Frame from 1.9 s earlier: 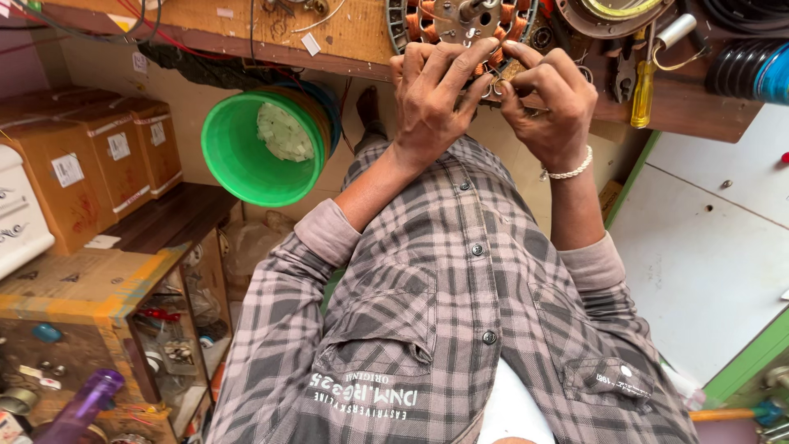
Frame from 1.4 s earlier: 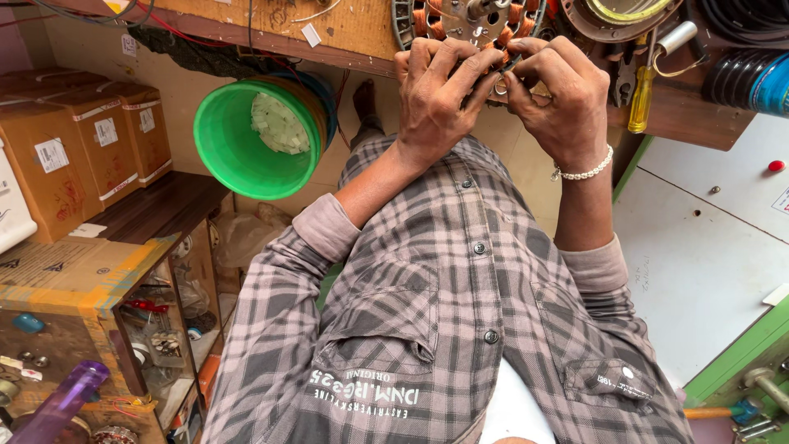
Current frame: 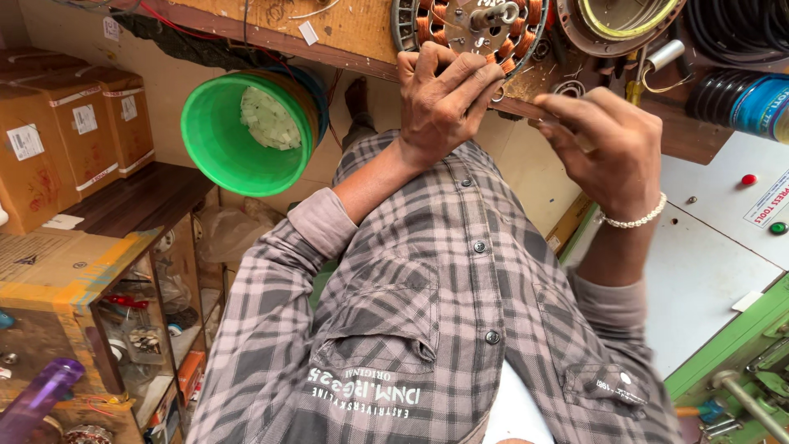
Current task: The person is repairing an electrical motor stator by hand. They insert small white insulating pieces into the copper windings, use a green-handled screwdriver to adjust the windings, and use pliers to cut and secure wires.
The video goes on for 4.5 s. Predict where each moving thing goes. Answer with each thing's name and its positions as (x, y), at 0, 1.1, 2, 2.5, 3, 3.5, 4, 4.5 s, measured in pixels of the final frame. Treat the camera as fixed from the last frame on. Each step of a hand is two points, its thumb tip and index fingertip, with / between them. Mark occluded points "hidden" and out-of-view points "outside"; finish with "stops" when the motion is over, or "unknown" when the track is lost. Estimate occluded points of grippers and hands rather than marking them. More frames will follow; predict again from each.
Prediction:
thin white insulating sleeve: (318, 11) (318, 11) (318, 11) (318, 11) (318, 11) (318, 11) outside (530, 149)
left hand: (501, 82)/(498, 67) (497, 80)/(498, 65) (499, 78)/(500, 64) (501, 80)/(502, 63) (502, 80)/(501, 64) (310, 14)/(301, 6) (300, 10)/(295, 1) (436, 153)/(444, 144)
right hand: (529, 119)/(542, 84) (499, 145)/(499, 100) (521, 104)/(542, 72) (514, 79)/(521, 69) (614, 105)/(612, 115) (645, 120)/(631, 125) (647, 135)/(640, 137) (563, 120)/(541, 86)

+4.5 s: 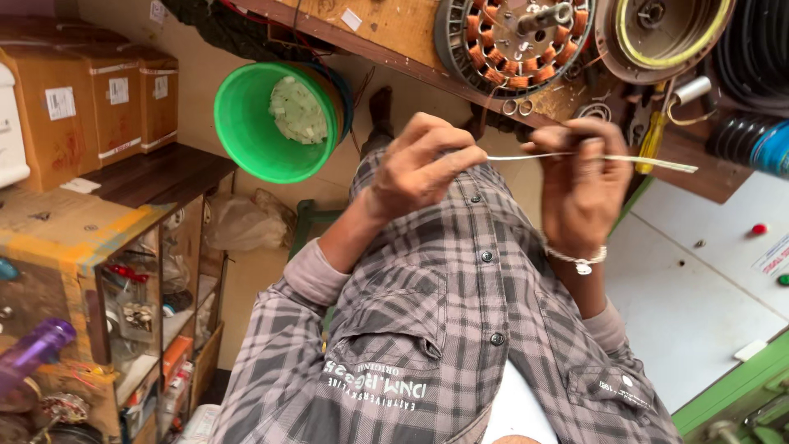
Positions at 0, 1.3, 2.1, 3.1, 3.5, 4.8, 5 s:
thin white insulating sleeve: (573, 155) (507, 137) (519, 127) (581, 107) (548, 48) (632, 129) (661, 163)
metal scissors: (518, 102) (518, 102) (518, 102) (518, 102) (533, 99) (554, 157) (566, 183)
left hand: (470, 158)/(480, 150) (476, 118)/(484, 109) (496, 112)/(505, 94) (490, 111)/(502, 96) (480, 87)/(491, 70) (568, 128)/(576, 84) (587, 164)/(619, 126)
right hand: (597, 139)/(577, 106) (508, 145)/(515, 128) (517, 137)/(530, 125) (551, 112)/(562, 109) (531, 139)/(566, 105) (550, 233)/(539, 188) (588, 271)/(543, 226)

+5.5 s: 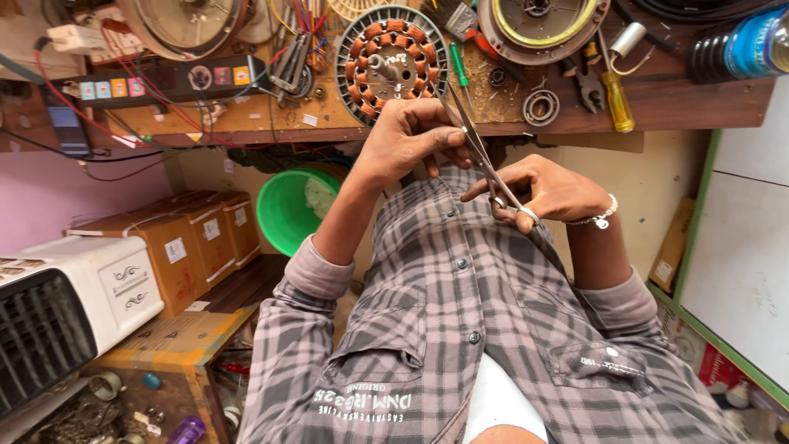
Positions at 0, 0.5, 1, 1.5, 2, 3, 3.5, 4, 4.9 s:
thin white insulating sleeve: (465, 131) (444, 140) (424, 112) (433, 122) (427, 120) (419, 95) (423, 99) (405, 106) (350, 68)
metal scissors: (483, 160) (596, 68) (492, 67) (493, 64) (507, 67) (527, 119) (456, 132) (489, 129) (505, 105)
left hand: (461, 132)/(465, 136) (438, 132)/(449, 130) (428, 120)/(435, 107) (435, 127)/(442, 103) (419, 114)/(416, 91) (417, 105)/(415, 110) (418, 103)/(415, 108) (399, 102)/(399, 111) (351, 90)/(349, 86)
right hand: (522, 234)/(470, 198) (544, 149)/(516, 97) (439, 124)/(442, 92) (440, 138)/(445, 85) (430, 132)/(438, 85) (484, 173)/(478, 132) (447, 211)/(425, 167) (458, 195)/(456, 175) (483, 87)/(475, 83)

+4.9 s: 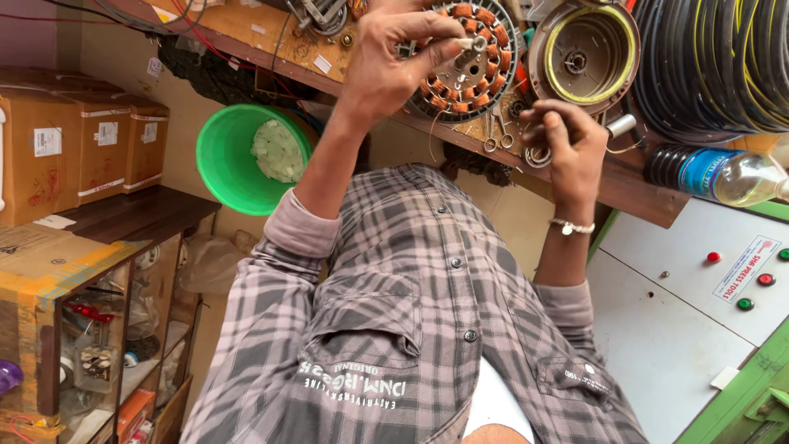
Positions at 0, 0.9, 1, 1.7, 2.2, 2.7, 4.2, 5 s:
thin white insulating sleeve: (464, 43) hidden hidden (413, 28) (500, 13) (529, 20) (536, 26) (531, 25)
right hand: (548, 115)/(538, 107) (537, 135)/(528, 129) (546, 120)/(541, 114) (536, 59)/(531, 56) (551, 45)/(546, 43) (561, 43)/(558, 48) (556, 40)/(554, 37) (553, 50)/(561, 44)

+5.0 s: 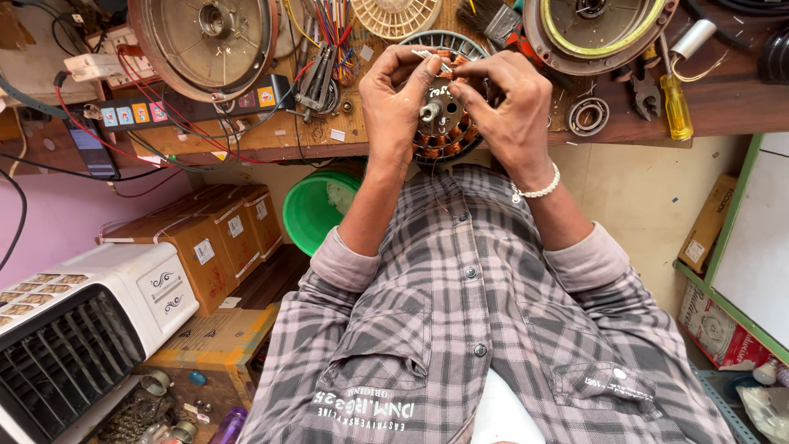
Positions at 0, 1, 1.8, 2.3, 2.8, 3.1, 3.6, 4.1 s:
round motor stator with copper windings: (441, 101) (441, 101) (441, 101) (441, 101) (444, 104) (432, 102) (420, 84) (420, 84)
thin white insulating sleeve: (434, 60) (433, 60) hidden hidden hidden hidden (356, 124) (397, 128)
right hand: (457, 81)/(463, 70) (468, 87)/(471, 84) (462, 90)/(461, 89) (457, 127)/(455, 120) (507, 130)/(491, 117) (477, 96)/(478, 73) (480, 90)/(476, 86) (445, 126)/(447, 120)

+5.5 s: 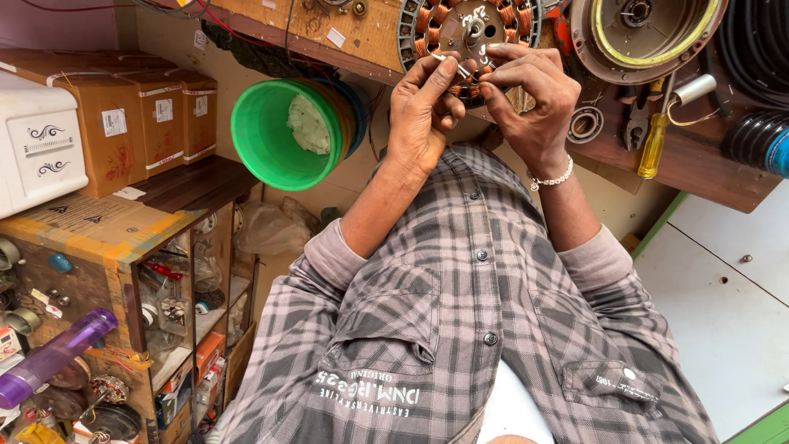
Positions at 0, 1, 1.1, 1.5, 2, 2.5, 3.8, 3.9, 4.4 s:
thin white insulating sleeve: (452, 65) (457, 70) (456, 70) (462, 74) (483, 74) (492, 72) (433, 61) (441, 57) (441, 55)
left hand: (444, 65)/(453, 60) (447, 70)/(454, 66) (451, 71)/(457, 67) (459, 76)/(463, 70) (474, 84)/(474, 71) (489, 76)/(493, 63) (432, 70)/(441, 62) (435, 65)/(443, 55) (437, 53)/(444, 48)
right hand: (481, 81)/(489, 78) (481, 80)/(496, 72) (481, 81)/(496, 77) (493, 82)/(502, 73) (483, 89)/(492, 77) (497, 86)/(507, 71) (495, 66)/(502, 55) (489, 74)/(490, 66) (479, 72)/(491, 79)

